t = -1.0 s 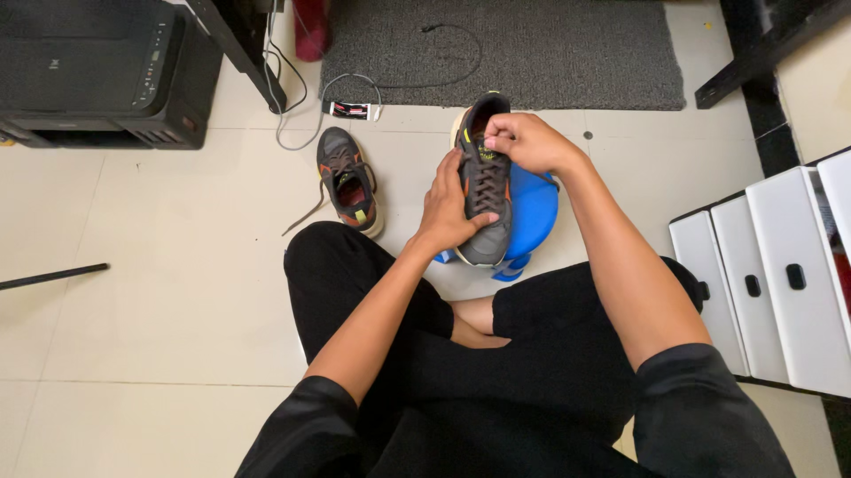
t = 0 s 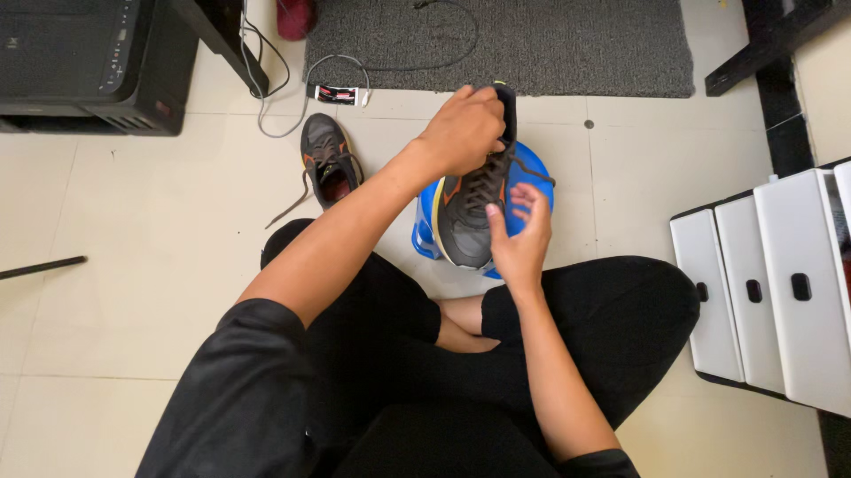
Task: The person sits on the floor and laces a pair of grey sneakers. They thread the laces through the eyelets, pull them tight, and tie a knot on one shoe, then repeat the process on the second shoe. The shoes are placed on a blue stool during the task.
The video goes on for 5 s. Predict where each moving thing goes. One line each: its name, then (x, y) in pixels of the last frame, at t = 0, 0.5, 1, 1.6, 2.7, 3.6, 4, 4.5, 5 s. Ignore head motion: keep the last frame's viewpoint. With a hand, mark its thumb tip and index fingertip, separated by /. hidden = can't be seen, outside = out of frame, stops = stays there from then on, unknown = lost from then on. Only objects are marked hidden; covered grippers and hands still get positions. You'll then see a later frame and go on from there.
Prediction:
grey sneaker with orange and yellow accents: (476, 186) (473, 182) (472, 192) (473, 193) (424, 236) (470, 158) (471, 157) (457, 159) (451, 154)
grey sneaker with orange and yellow accents: (331, 159) (331, 159) (328, 173) (352, 184) (474, 231) (568, 195) (533, 180) (525, 174) (517, 166)
left hand: (500, 150)/(491, 137) (494, 131)/(490, 125) (342, 184)/(303, 166) (326, 201)/(323, 197) (458, 140)/(484, 132) (480, 192)/(442, 124) (483, 248)/(441, 189) (475, 246)/(434, 196) (462, 243)/(419, 185)
right hand: (492, 206)/(519, 184) (482, 219)/(506, 191) (501, 210)/(527, 176) (498, 194)/(489, 166) (527, 276)/(529, 213) (557, 265)/(603, 228) (538, 243)/(570, 206) (536, 231)/(563, 190) (525, 218)/(554, 187)

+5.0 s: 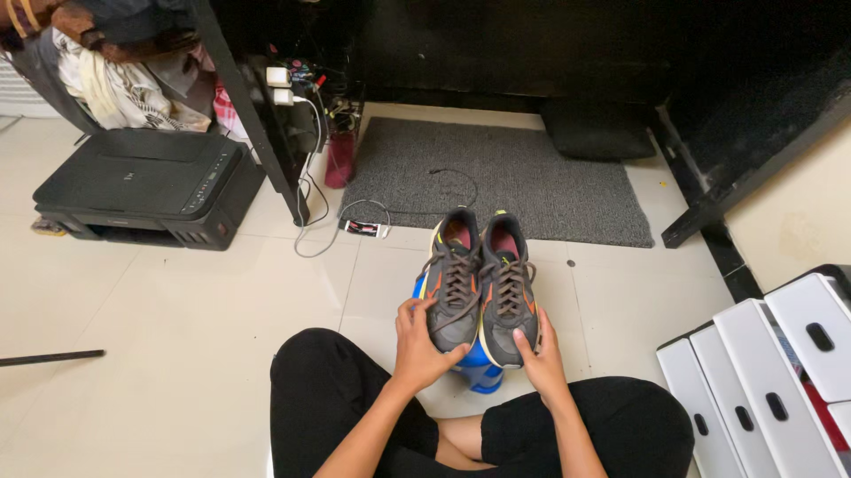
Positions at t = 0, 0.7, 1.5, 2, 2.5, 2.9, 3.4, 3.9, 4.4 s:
left hand: (463, 347)/(428, 297) (459, 350)/(419, 296) (422, 338)/(396, 306) (319, 339)/(368, 302) (346, 336)/(393, 304) (374, 318)/(421, 291) (388, 310)/(430, 286) stops
right hand: (516, 333)/(539, 308) (522, 332)/(546, 308) (510, 314)/(534, 285) (539, 326)/(521, 295) (584, 346)/(535, 300) (599, 344)/(549, 299) (610, 332)/(558, 293) unknown

